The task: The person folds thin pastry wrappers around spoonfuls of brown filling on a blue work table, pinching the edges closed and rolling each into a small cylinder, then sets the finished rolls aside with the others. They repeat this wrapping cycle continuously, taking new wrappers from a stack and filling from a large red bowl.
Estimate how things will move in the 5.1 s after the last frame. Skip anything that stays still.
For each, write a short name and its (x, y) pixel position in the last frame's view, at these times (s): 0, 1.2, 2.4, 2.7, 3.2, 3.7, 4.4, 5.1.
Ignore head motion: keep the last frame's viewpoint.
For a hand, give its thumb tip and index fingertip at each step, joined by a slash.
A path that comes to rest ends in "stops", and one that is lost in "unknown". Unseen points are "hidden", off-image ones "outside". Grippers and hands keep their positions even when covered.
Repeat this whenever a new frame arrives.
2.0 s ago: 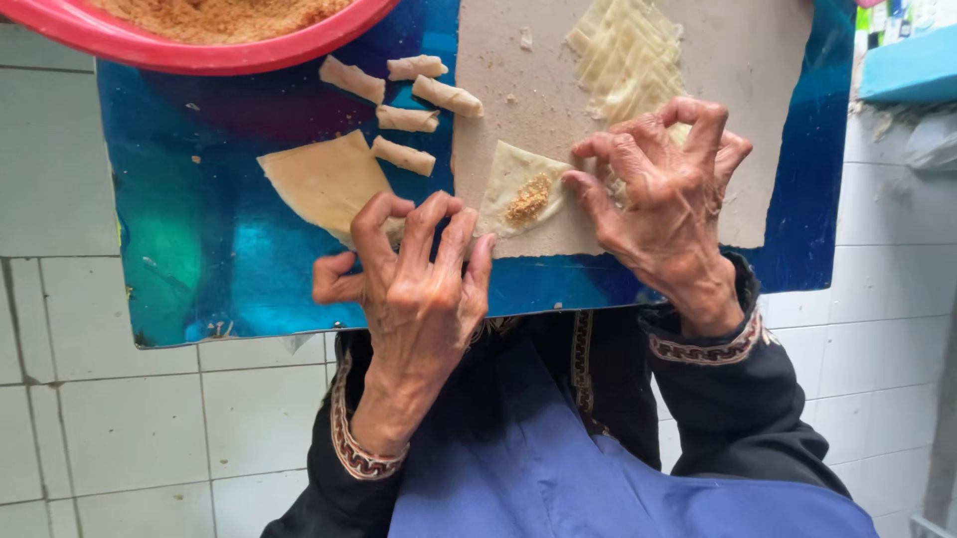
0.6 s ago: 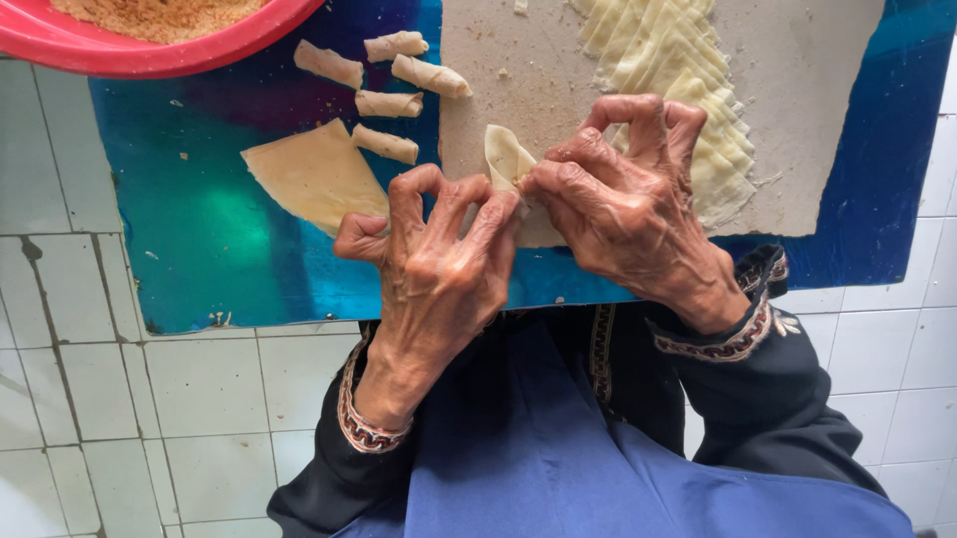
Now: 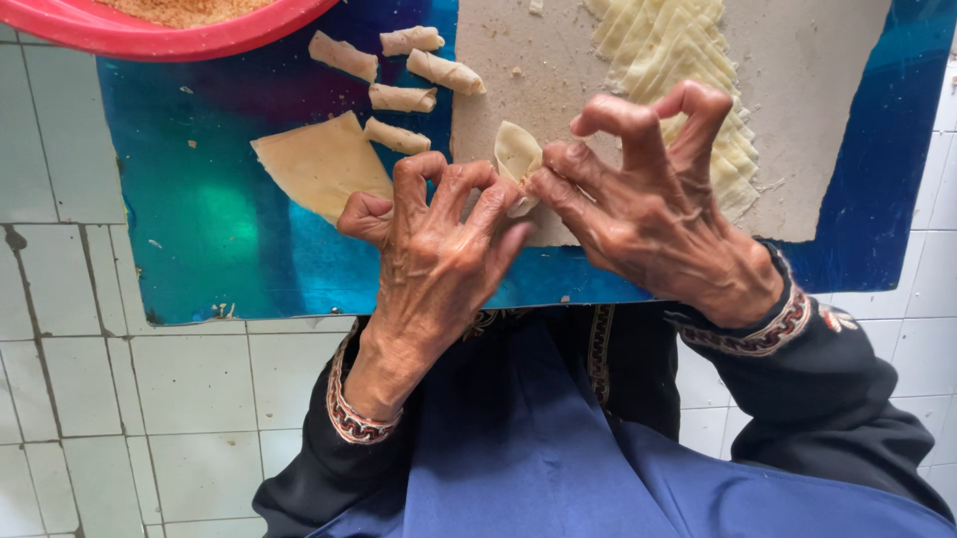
thin pastry wrapper: (517, 161) (519, 168) (516, 157) (512, 153) (516, 164) (520, 160) (521, 153) (505, 132)
small pastry roll: (446, 72) (449, 88) (448, 81) (448, 81) (450, 96) (446, 88) stops
left hand: (513, 213)/(507, 190) (505, 199)/(502, 188) (499, 194)/(503, 168) (481, 187)/(501, 147) (498, 186)/(506, 159) (494, 189)/(502, 155) (499, 179)/(493, 149) (421, 151)/(422, 89)
right hand: (550, 193)/(545, 178) (528, 196)/(526, 171) (538, 176)/(533, 159) (528, 169)/(535, 150) (544, 182)/(539, 165) (545, 192)/(539, 162) (554, 157)/(536, 135) (539, 133)/(527, 104)

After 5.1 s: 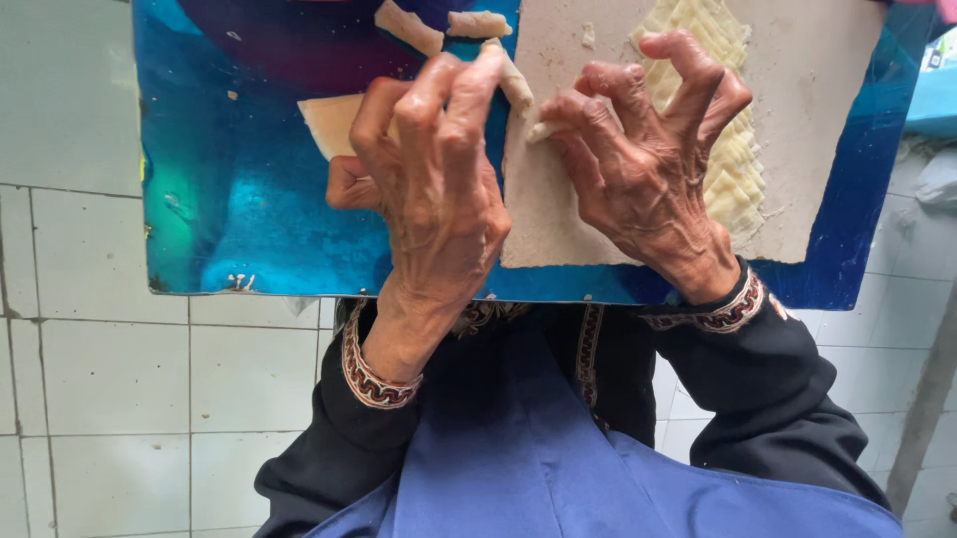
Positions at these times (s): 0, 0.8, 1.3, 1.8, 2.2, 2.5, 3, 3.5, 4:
thin pastry wrapper: (538, 131) (480, 72) stops
thin pastry wrapper: hidden hidden (673, 222) (683, 208) (750, 199) (804, 189) (620, 251) (613, 241) (596, 257)
left hand: (454, 140)/(483, 74) (448, 153)/(452, 95) (583, 240)/(633, 214) (590, 229)/(677, 194) (621, 255)/(659, 224) (620, 262)/(657, 218) (653, 278)/(683, 186) (604, 246)/(627, 217) (575, 243)/(590, 220)
right hand: (564, 139)/(562, 108) (752, 215)/(773, 202) (657, 261)/(669, 251) (641, 240)/(659, 238) (813, 198)/(792, 192) (875, 174)/(843, 172) (651, 232)/(636, 225) (627, 273)/(623, 219) (592, 269)/(593, 252)

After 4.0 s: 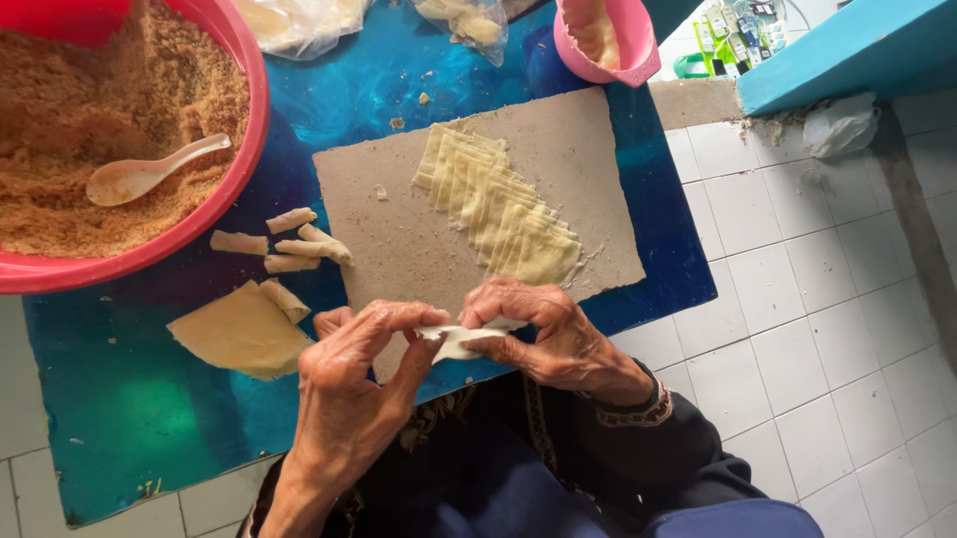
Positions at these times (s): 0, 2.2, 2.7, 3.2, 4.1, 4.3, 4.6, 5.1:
thin pastry wrapper: (461, 339) (387, 335) (378, 333) (391, 338) stops
white plastic spoon: (149, 172) hidden hidden hidden (466, 302) (465, 304) (452, 307) (461, 306)
left hand: (435, 336)/(433, 316) (443, 359)/(416, 285) (444, 355)/(416, 284) (420, 358)/(402, 307) (413, 364)/(391, 318) stops

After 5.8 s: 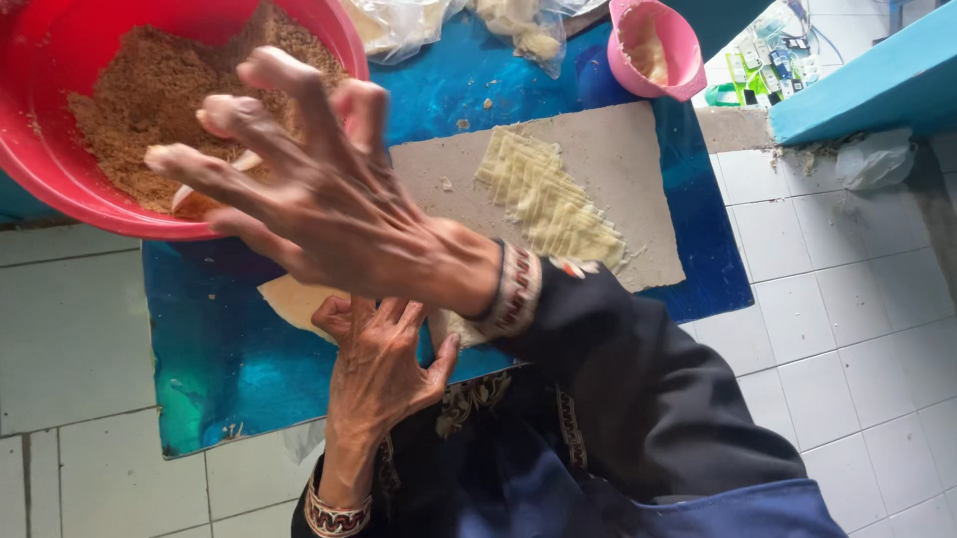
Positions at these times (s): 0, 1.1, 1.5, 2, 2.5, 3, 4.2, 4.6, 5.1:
thin pastry wrapper: (458, 326) (483, 303) (478, 303) (476, 299) (477, 298) (474, 298) (470, 288) stops
left hand: (452, 341)/(433, 294) (450, 347)/(440, 332) (449, 355)/(443, 338) (445, 364)/(464, 337) (481, 341)/(471, 324) (477, 343)/(474, 326) (458, 312)/(462, 298) (467, 317)/(466, 303) (466, 323)/(461, 306)
right hand: (234, 218)/(190, 170) (519, 300)/(527, 293) (508, 307)/(515, 295) (509, 327)/(495, 297) (508, 323)/(499, 300) (498, 332)/(494, 313) (488, 309)/(483, 293) (482, 303)/(479, 291) (486, 311)/(478, 291)

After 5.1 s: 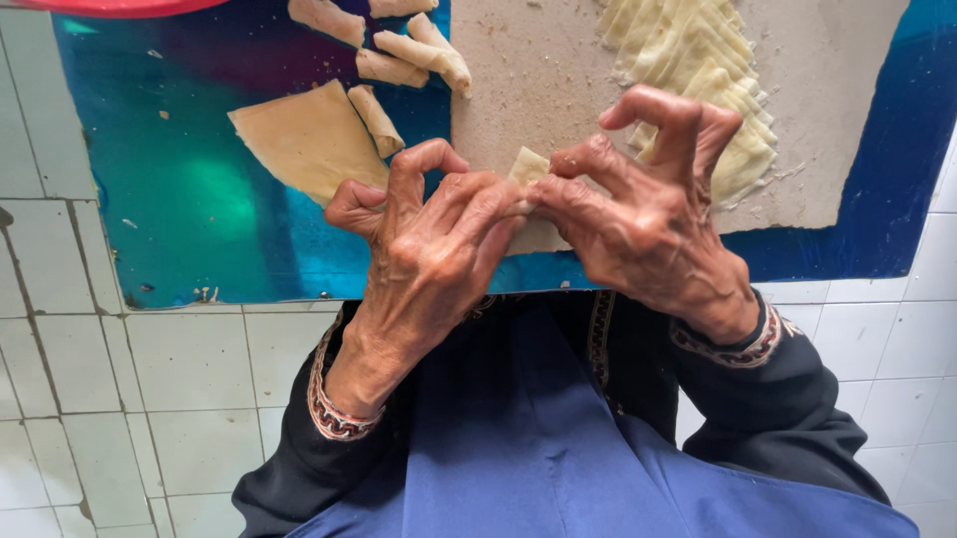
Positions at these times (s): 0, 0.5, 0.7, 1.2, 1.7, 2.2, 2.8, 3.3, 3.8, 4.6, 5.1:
thin pastry wrapper: (528, 176) (526, 171) (525, 171) (527, 168) (529, 163) (516, 161) (527, 108) (442, 137) (353, 49) stops
thin pastry wrapper: hidden hidden hidden hidden hidden hidden hidden hidden (692, 162) (615, 96) (569, 176)
left hand: (511, 220)/(509, 199) (502, 204)/(525, 176) (511, 208)/(515, 178) (500, 196)/(509, 170) (502, 195)/(499, 167) (496, 194)/(494, 122) (461, 169)/(440, 90) (418, 161)/(414, 133) (582, 214)/(609, 174) (559, 216)/(565, 166) (526, 217)/(526, 208)
right hand: (539, 210)/(536, 183) (534, 199)/(545, 182) (538, 195)/(539, 177) (545, 187)/(541, 173) (544, 182)/(547, 166) (541, 192)/(548, 142) (548, 137)/(542, 70) (628, 189)/(640, 158) (680, 199)/(700, 194) (655, 124)/(662, 116) (566, 115)/(579, 92)

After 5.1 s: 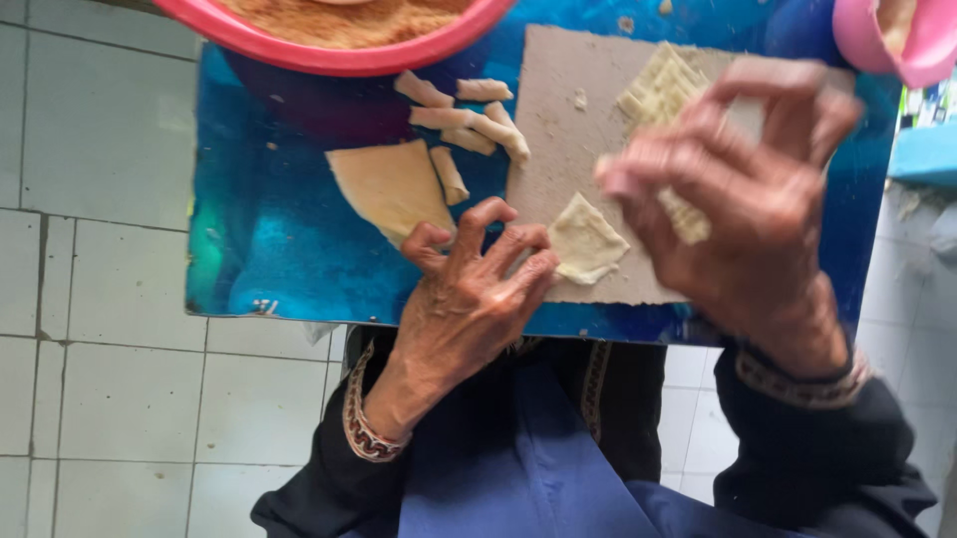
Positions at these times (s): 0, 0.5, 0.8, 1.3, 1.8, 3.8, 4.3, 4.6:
thin pastry wrapper: (585, 241) (587, 243) (588, 243) (572, 259) (585, 234) (573, 243) stops
white plastic spoon: outside outside outside outside outside (350, 27) (350, 27) hidden
left hand: (543, 272)/(545, 264) (568, 292)/(557, 254) (579, 299)/(559, 254) (580, 298)/(562, 246) (560, 279)/(563, 240) (517, 261)/(529, 252) (518, 265)/(538, 254) (519, 263)/(544, 252)
right hand: (599, 189)/(612, 173) (416, 6)/outside outside outside outside (589, 92)/(579, 82) (602, 255)/(619, 249) (588, 253)/(606, 248)

